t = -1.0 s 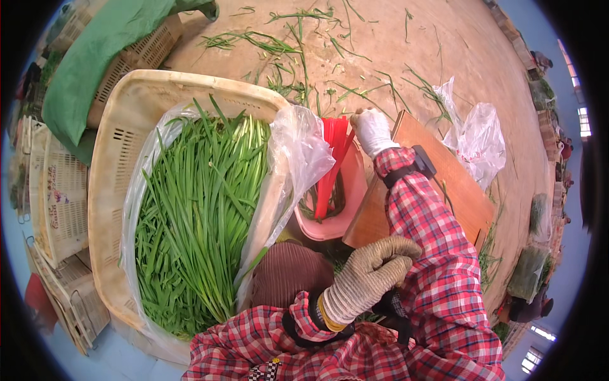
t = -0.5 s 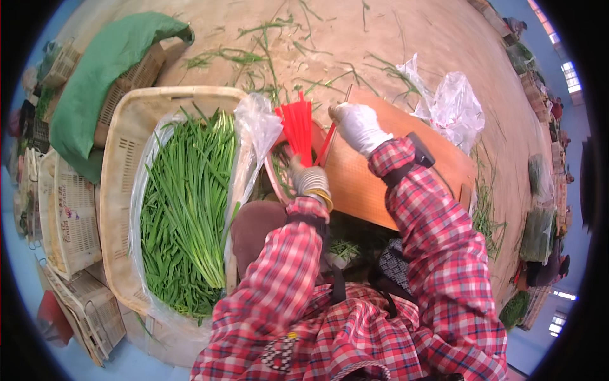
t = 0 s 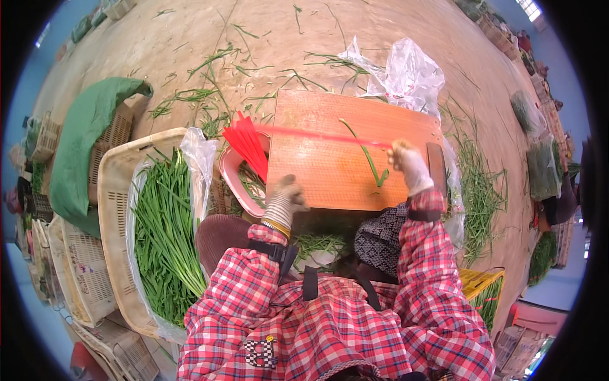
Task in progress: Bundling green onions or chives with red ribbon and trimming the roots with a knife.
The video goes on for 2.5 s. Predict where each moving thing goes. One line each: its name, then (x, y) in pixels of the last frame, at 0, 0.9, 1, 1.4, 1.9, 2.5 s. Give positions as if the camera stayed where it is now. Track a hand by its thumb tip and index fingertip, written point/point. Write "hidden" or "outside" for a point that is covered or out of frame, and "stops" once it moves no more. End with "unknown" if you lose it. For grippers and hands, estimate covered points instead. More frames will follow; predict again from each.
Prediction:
single red ribbon strip: (319, 136) (318, 165) (315, 166) (337, 172) (331, 172) (307, 203)
bunch of green chives: (175, 229) (175, 229) (175, 229) (175, 229) (175, 229) (187, 225)
left hand: (301, 186)/(294, 175) (300, 161)/(309, 157) (303, 163)/(310, 158) (308, 162)/(313, 163) (173, 274)/(168, 267) (219, 271)/(224, 268)
right hand: (393, 143)/(391, 147) (357, 171)/(354, 169) (364, 159)/(359, 158) (373, 166)/(381, 146) (338, 162)/(338, 149) (223, 274)/(221, 265)

